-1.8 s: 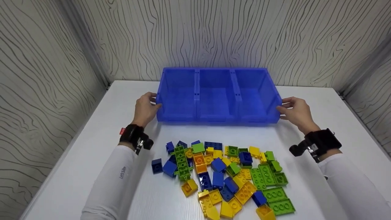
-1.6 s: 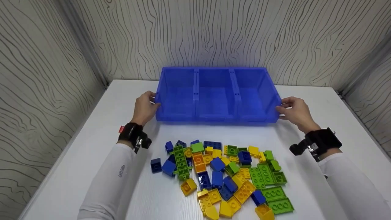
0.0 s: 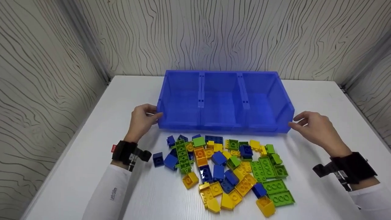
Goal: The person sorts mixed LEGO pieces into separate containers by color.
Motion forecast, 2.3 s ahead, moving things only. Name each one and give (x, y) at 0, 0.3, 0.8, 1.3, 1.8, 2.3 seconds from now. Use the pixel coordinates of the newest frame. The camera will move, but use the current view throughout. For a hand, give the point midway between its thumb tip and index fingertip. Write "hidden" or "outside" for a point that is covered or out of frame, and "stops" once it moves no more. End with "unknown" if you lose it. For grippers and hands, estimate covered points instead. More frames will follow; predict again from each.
right hand: (295, 128) (283, 141) (269, 152) (269, 154) (268, 153) (271, 145)

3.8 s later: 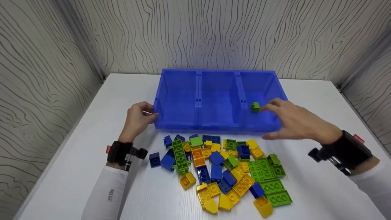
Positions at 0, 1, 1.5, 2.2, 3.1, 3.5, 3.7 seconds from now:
small green brick: (274, 159) (274, 147) (257, 113) stops
square green brick: (278, 170) (278, 170) (278, 170) (278, 170) (280, 169) (284, 157) hidden

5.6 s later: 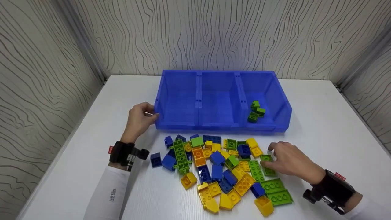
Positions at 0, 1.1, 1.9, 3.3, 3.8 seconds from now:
flat green plate: (268, 165) (267, 118) (260, 117) (260, 118) hidden
right hand: (269, 163) (266, 121) (264, 119) (255, 149) unknown

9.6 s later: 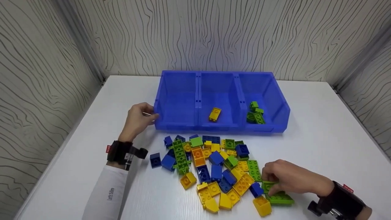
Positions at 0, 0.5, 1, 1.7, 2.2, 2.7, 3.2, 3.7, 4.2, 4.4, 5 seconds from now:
flat green plate: (271, 187) (271, 137) (256, 110) (257, 120) stops
flat green plate: (280, 199) (280, 199) (280, 199) (280, 199) (280, 199) (276, 188) (277, 141) (259, 110) (254, 110) (258, 115) (258, 115)
right hand: (270, 193) (271, 147) (261, 120) (265, 138) (274, 189) (275, 195) (276, 150) (261, 118) (255, 114) (257, 121) (242, 158)

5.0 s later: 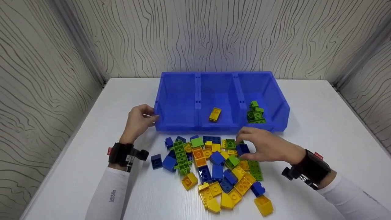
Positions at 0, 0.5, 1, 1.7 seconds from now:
dark blue square brick: (243, 150) (239, 136) (190, 112) (175, 118)
right hand: (243, 158) (237, 147) (190, 122) (177, 124)

